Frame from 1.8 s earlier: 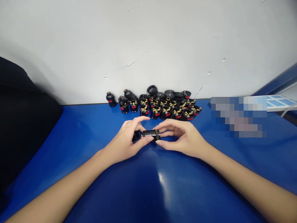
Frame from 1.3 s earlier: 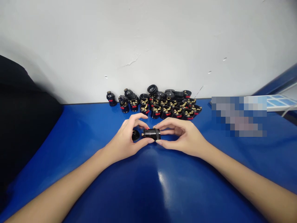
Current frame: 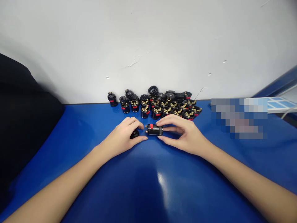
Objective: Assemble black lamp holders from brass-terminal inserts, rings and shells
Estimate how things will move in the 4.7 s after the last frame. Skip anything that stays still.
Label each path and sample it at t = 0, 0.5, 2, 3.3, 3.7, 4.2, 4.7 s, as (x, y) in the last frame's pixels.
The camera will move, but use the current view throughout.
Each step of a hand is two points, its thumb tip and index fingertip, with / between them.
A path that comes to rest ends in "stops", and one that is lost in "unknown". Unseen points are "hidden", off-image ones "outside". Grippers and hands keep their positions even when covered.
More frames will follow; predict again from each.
black domed cap: (135, 133) (131, 128) (143, 129) stops
left hand: (146, 138)/(144, 131) (145, 127)/(141, 128) (149, 136)/(149, 125) (146, 130)/(147, 126) (148, 132)/(148, 127) (150, 138)/(148, 122) (150, 137)/(149, 125)

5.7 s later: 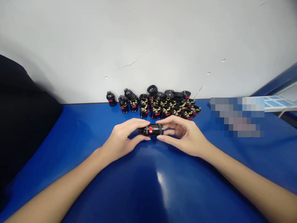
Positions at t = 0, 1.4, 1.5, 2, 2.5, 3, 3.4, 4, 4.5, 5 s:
black lamp holder body with red switch: (153, 129) (131, 124) (126, 120) (114, 111) hidden hidden hidden (110, 107) stops
black domed cap: (143, 130) (131, 121) (125, 117) (113, 107) hidden hidden hidden (109, 102) stops
black lamp holder body with red switch: (144, 111) (144, 111) (144, 111) (144, 111) (144, 111) (144, 111) (144, 111) (145, 111) (142, 114) (147, 126)
left hand: (150, 138)/(152, 126) (137, 124)/(134, 119) (131, 119)/(128, 117) (115, 109)/(116, 102) (118, 114)/(115, 100) (120, 116)/(115, 99) (122, 112)/(123, 101) (138, 128)/(148, 112) (139, 127)/(148, 114) (141, 130)/(145, 115)
right hand: (158, 139)/(156, 125) (156, 139)/(150, 128) (156, 139)/(151, 129) stops

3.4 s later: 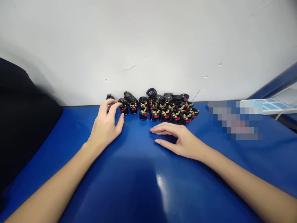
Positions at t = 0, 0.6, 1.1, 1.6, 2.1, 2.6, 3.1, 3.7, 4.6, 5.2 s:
black lamp holder body with red switch: (143, 114) (144, 114) (141, 117) (147, 128) (150, 137) (149, 141) stops
black threaded ring: hidden hidden hidden hidden hidden hidden hidden hidden (151, 106) (157, 132)
left hand: (122, 114)/(123, 104) (137, 130)/(147, 115) (139, 129)/(147, 117) (140, 132)/(144, 118) (144, 140)/(148, 135) (143, 144)/(148, 134) (137, 130)/(143, 126) (137, 130)/(142, 125) (137, 131)/(143, 128) (137, 131)/(143, 128)

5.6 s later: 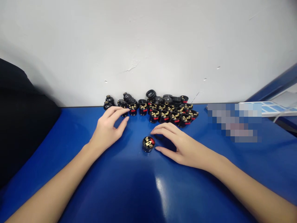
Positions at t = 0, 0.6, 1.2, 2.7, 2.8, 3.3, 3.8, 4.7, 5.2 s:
black lamp holder body with red switch: (148, 144) (148, 144) (148, 144) (152, 136) (152, 136) (147, 132) stops
black threaded ring: hidden hidden hidden hidden hidden (160, 133) (159, 126) (157, 134) (157, 134)
black domed cap: (121, 103) (120, 103) (119, 108) (128, 137) stops
left hand: (126, 117)/(130, 111) (128, 104)/(124, 98) (133, 110)/(131, 100) (146, 144)/(148, 127) (147, 144)/(150, 129) (144, 139)/(145, 127) (145, 139)/(145, 128) (146, 140)/(146, 130) (145, 139)/(145, 132)
right hand: (158, 147)/(150, 136) (158, 147)/(150, 136) (159, 146)/(151, 135) (154, 141)/(153, 131) (152, 142)/(152, 132) (160, 138)/(154, 131) (161, 132)/(164, 133) (160, 141)/(157, 133) (159, 140)/(156, 134)

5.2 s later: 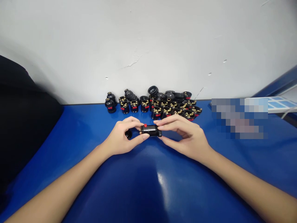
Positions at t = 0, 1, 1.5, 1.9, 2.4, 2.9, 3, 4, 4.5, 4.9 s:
left hand: (147, 136)/(147, 129) (147, 135)/(148, 123) (145, 132)/(151, 125) (147, 132)/(148, 119) (147, 130)/(144, 115) (144, 126)/(144, 115) (144, 124)/(144, 116) (148, 130)/(142, 110) stops
right hand: (161, 137)/(158, 131) (159, 138)/(156, 124) (158, 136)/(155, 124) (160, 135)/(158, 122) (158, 136)/(156, 124) (158, 138)/(155, 125) (157, 138)/(154, 125) (158, 137)/(155, 124) (158, 138)/(155, 128) (158, 139)/(155, 129)

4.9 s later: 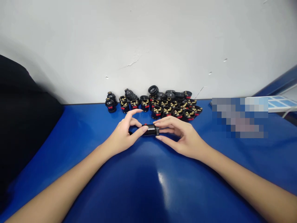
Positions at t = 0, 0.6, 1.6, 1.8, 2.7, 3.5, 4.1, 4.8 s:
left hand: (148, 130)/(142, 110) (148, 131)/(141, 107) (151, 140)/(144, 110) (148, 131)/(144, 112) (150, 133)/(145, 112) (150, 135)/(144, 113) (150, 136)/(148, 118) (150, 136)/(150, 127)

